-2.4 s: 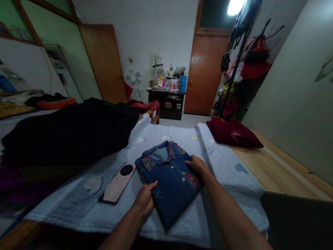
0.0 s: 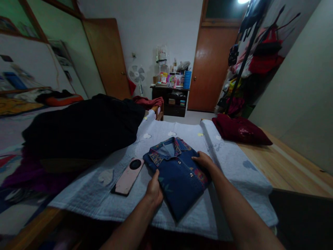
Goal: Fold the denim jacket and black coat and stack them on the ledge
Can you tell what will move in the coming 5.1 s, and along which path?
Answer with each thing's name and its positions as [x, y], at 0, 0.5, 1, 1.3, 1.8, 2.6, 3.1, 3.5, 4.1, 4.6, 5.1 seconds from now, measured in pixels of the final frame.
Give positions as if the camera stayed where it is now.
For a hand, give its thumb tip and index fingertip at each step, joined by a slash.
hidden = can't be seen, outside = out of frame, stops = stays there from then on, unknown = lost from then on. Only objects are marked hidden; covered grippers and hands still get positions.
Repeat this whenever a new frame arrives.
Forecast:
folded blue denim jacket: [177, 174] [178, 175] [177, 175] [177, 175] [182, 170] [235, 131] [243, 120] [241, 125] [241, 125] [241, 127] [242, 129]
left hand: [161, 169]/[168, 169] [171, 172]/[173, 169] [166, 169]/[165, 164] [167, 169]/[169, 167] [174, 164]/[172, 157] [224, 123]/[227, 119] [236, 111]/[239, 110] [231, 117]/[233, 117] [233, 126]/[233, 123] [227, 118]/[228, 117] [226, 112]/[223, 110]
right hand: [192, 158]/[196, 156] [192, 157]/[195, 155] [192, 157]/[193, 153] [192, 156]/[190, 150] [198, 149]/[195, 142] [251, 122]/[248, 116] [260, 114]/[261, 109] [256, 120]/[259, 117] [257, 125]/[261, 124] [237, 125]/[236, 123] [237, 127]/[237, 124]

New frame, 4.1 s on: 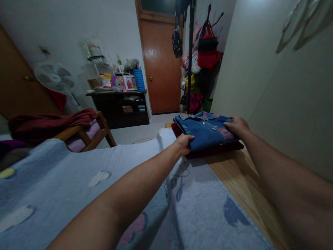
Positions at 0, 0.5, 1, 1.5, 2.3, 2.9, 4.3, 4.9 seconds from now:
folded blue denim jacket: [206, 131] [207, 134] [208, 135] [209, 134] [210, 135] [210, 135] [208, 137] [206, 135]
left hand: [196, 138]/[195, 131] [186, 124]/[187, 123] [183, 116]/[179, 113] [183, 116]/[183, 106] [182, 142]/[187, 136] [145, 235]/[151, 211] outside/[134, 242] outside/[135, 240]
right hand: [223, 126]/[226, 122] [200, 132]/[199, 128] [202, 134]/[201, 129] [202, 135]/[202, 129] [202, 135]/[202, 130] [198, 139]/[202, 135] [210, 149]/[212, 147] unknown

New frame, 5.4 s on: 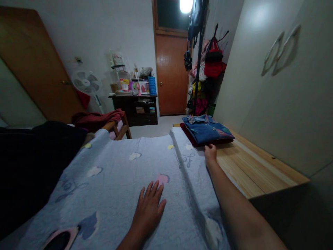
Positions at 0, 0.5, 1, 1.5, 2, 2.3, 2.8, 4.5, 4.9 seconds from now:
black coat with brown collar: [31, 167] [31, 167] [31, 167] [31, 167] [31, 167] outside outside outside outside
left hand: [163, 201]/[163, 186] [162, 201]/[162, 187] [151, 197]/[157, 189] [144, 200]/[146, 191] [15, 218]/[29, 216] [5, 221]/[10, 218] [45, 209]/[59, 201] outside outside
right hand: [205, 145]/[207, 143] [200, 152]/[199, 148] [164, 186]/[160, 179] [162, 188]/[161, 183] [162, 189]/[161, 184] [163, 189]/[161, 184] [162, 189]/[161, 184] [111, 213]/[98, 208] outside

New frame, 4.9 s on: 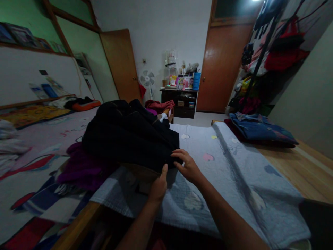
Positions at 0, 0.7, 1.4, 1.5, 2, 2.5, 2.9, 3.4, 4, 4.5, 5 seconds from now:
black coat with brown collar: [131, 139] [133, 139] [135, 141] [135, 141] [140, 136] [137, 136] [137, 138] [143, 139] [153, 142] [161, 146] [183, 156]
left hand: [167, 168]/[168, 168] [170, 170]/[171, 168] [152, 178]/[151, 172] [147, 180]/[146, 174] [159, 168]/[161, 169] [178, 174]/[177, 171] [143, 167]/[139, 172] [149, 148]/[141, 137] [187, 182]/[196, 174] [202, 204]/[207, 191] [177, 171]/[173, 164]
right hand: [177, 163]/[171, 156] [171, 160]/[169, 162] [218, 165]/[218, 167] [219, 167]/[220, 164] [203, 172]/[201, 161] [178, 166]/[171, 157] [189, 162]/[179, 155] [194, 172]/[184, 164] [194, 157]/[191, 150] [197, 163]/[195, 159] [223, 169]/[220, 159]

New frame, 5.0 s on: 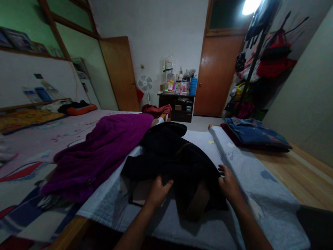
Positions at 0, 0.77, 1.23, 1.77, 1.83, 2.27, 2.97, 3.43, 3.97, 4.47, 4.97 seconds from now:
black coat with brown collar: [177, 163] [191, 162] [197, 165] [194, 167] [194, 168] [191, 173] [193, 174] [194, 172] [193, 171] stops
left hand: [172, 179]/[169, 171] [190, 172]/[195, 170] [182, 182]/[180, 173] [183, 176]/[183, 161] [181, 173]/[181, 159] [163, 163]/[165, 160] [172, 179]/[172, 165] [174, 175]/[174, 163] [166, 165]/[169, 161] [163, 165]/[166, 160] [161, 170]/[166, 165]

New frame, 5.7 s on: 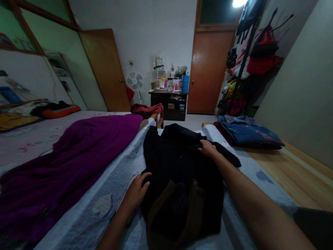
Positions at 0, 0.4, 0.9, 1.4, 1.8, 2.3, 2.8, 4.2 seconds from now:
pink smartphone: [128, 191] [128, 191] [128, 191] hidden hidden hidden hidden [120, 222]
left hand: [148, 181]/[152, 174] [146, 175]/[147, 165] [141, 168]/[143, 158] [156, 179]/[161, 170] [163, 170]/[162, 169] [168, 153]/[167, 150] [166, 150]/[166, 151] [128, 204]/[128, 202]
right hand: [198, 148]/[198, 141] [218, 148]/[218, 147] [238, 142]/[234, 137] [193, 167]/[191, 158] [189, 174]/[190, 165] [189, 173]/[190, 165] [189, 173]/[190, 165] [210, 193]/[203, 190]

